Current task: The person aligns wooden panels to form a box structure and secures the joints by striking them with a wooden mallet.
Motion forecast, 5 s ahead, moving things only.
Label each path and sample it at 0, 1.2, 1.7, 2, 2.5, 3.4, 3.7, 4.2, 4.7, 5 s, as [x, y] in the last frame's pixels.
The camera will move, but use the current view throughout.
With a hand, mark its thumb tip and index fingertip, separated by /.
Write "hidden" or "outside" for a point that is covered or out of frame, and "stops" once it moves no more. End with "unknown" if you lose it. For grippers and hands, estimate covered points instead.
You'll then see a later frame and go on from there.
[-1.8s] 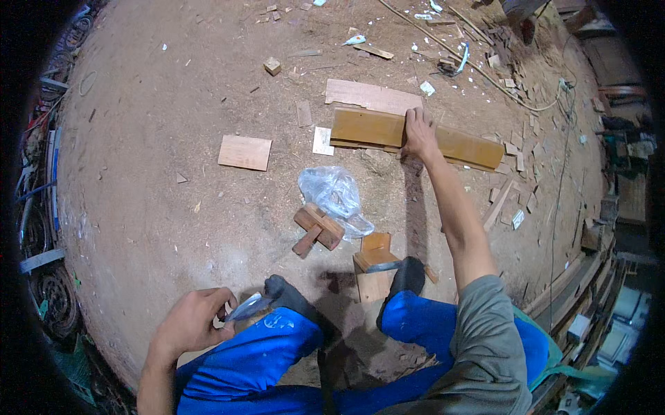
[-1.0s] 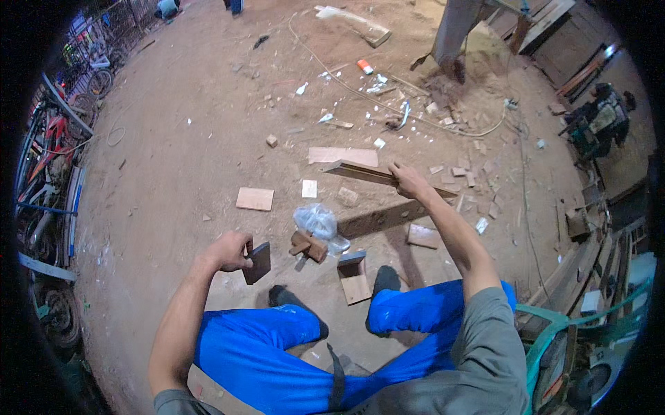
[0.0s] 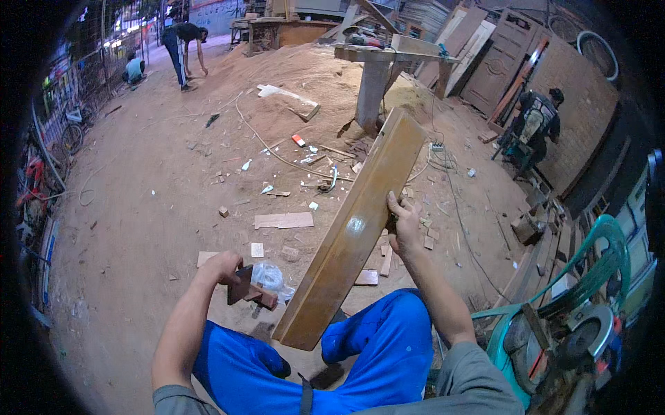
long varnished wooden plank: [353, 228] [327, 246] [341, 275] [349, 277] [370, 233] [339, 264] [337, 271] [338, 284] [346, 280] [364, 266]
small varnished wooden panel: [240, 284] [263, 273] [278, 268] [273, 270] [250, 262] [258, 274] [252, 278] [253, 280] [246, 284] [245, 286]
left hand: [238, 283]/[239, 269] [262, 269]/[261, 256] [276, 264]/[274, 251] [274, 262]/[272, 250] [250, 259]/[247, 249] [251, 264]/[256, 252] [248, 267]/[252, 255] [247, 270]/[253, 260] [240, 275]/[245, 265] [238, 277]/[243, 265]
right hand: [394, 194]/[386, 196] [378, 196]/[372, 200] [379, 210]/[375, 216] [391, 218]/[389, 218] [405, 217]/[406, 214] [371, 246]/[370, 234] [370, 256]/[367, 244] [367, 279]/[359, 266] [371, 279]/[364, 266] [380, 261]/[382, 250]

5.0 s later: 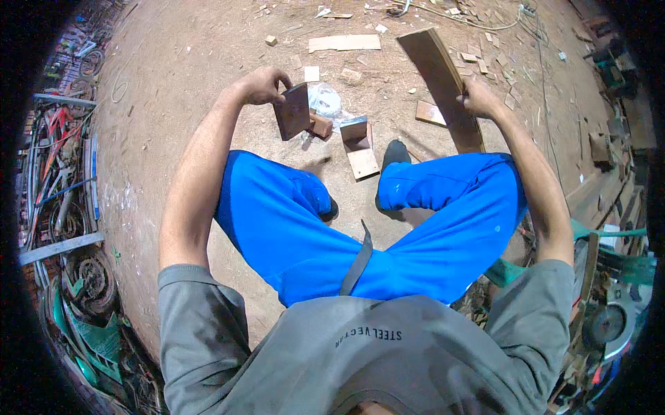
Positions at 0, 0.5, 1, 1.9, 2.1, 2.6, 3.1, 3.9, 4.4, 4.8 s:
long varnished wooden plank: [448, 95] [480, 94] [419, 55] stops
small varnished wooden panel: [292, 112] [286, 113] [290, 111] [336, 128] [355, 131] [383, 135] [391, 124] [386, 130] [371, 119] [371, 118]
left hand: [282, 102]/[290, 88] [278, 106]/[286, 91] [279, 105]/[286, 90] [308, 105]/[321, 96] [327, 105]/[340, 98] [363, 99]/[378, 96] [377, 93]/[389, 91] [381, 91]/[382, 92] [365, 98]/[371, 90] [368, 99]/[367, 88]
right hand: [462, 99]/[465, 87] [497, 88]/[505, 90] [493, 104]/[502, 112] [469, 112]/[475, 113] [440, 102]/[452, 106] [376, 95]/[384, 83] [384, 101]/[380, 85] [383, 98]/[386, 91] [374, 96]/[373, 88] [372, 98]/[374, 88]

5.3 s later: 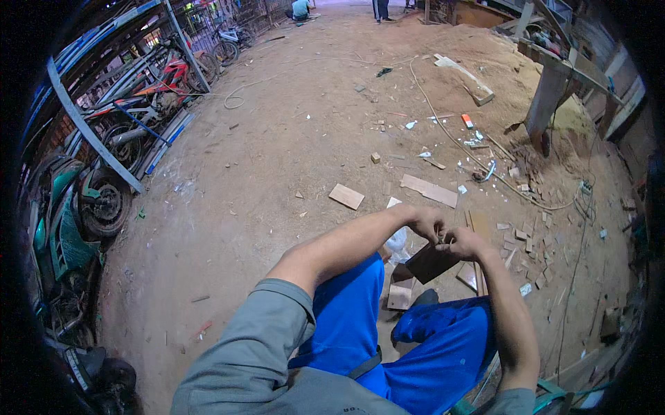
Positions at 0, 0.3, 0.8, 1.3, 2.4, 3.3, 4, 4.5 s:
right hand: [436, 249]/[442, 242] [440, 253]/[448, 249] [440, 253]/[451, 250] [446, 254]/[455, 250] [442, 258]/[455, 251] [447, 253]/[451, 245] [446, 252]/[454, 248] [447, 248]/[449, 242]

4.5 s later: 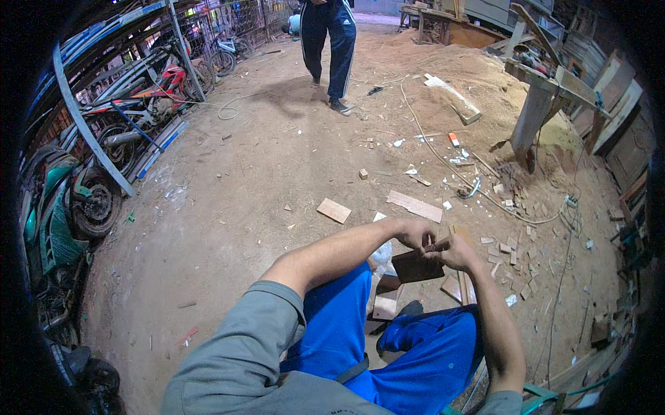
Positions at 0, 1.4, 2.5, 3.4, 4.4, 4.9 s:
small varnished wooden panel: [418, 266] [408, 265] [409, 264] [424, 252] stops
left hand: [425, 260]/[434, 249] [429, 251]/[431, 242] [426, 251]/[427, 245] [428, 251]/[424, 243] [434, 242]/[432, 239] [437, 238]/[439, 233]
right hand: [432, 258]/[433, 253] [434, 249]/[441, 244] [435, 250]/[440, 245] [438, 244]/[439, 245] [443, 238]/[442, 244] [445, 241]/[446, 242]

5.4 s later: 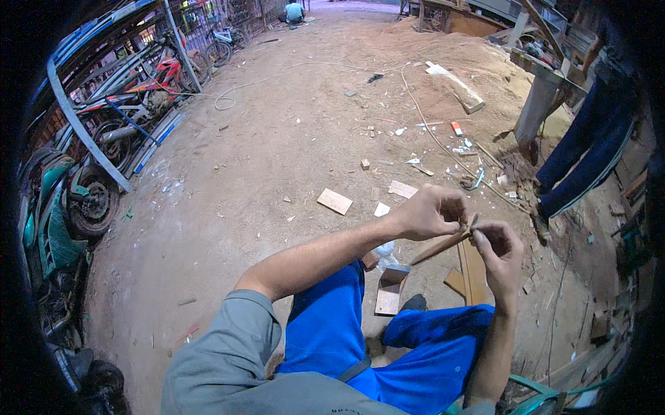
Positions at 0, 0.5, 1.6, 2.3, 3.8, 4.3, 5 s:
small varnished wooden panel: [444, 244] [452, 227] [477, 287] [463, 266] [496, 202] [490, 194] [459, 284]
left hand: [463, 228]/[465, 222] [464, 219]/[454, 209] [486, 217]/[477, 197] [465, 227]/[461, 209] [472, 215]/[460, 197] [467, 225]/[457, 210] [474, 236]/[465, 219]
right hand: [479, 234]/[480, 226] [477, 231]/[479, 226] [506, 227]/[509, 220] [483, 229]/[483, 230] [484, 229]/[486, 228] [481, 237]/[481, 236] [487, 237]/[485, 238]

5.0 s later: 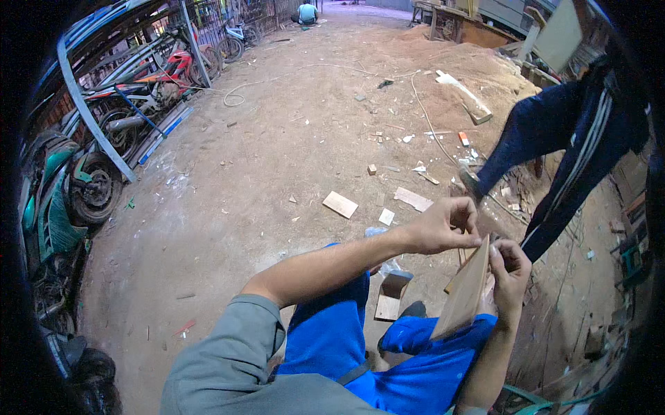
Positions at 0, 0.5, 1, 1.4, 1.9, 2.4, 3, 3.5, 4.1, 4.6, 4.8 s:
small varnished wooden panel: [464, 292] [462, 274] [482, 242] [447, 235] [495, 238] [449, 271] [439, 264] [486, 240] [487, 232] [448, 275] [462, 263]
left hand: [482, 245]/[474, 228] [479, 235]/[470, 221] [484, 235]/[468, 220] [477, 225]/[469, 223] [480, 235]/[472, 224] [473, 235]/[467, 225] [477, 238]/[471, 228] [482, 236]/[479, 226] [486, 242]/[484, 237] [483, 237]/[477, 240] [480, 241]/[471, 241]

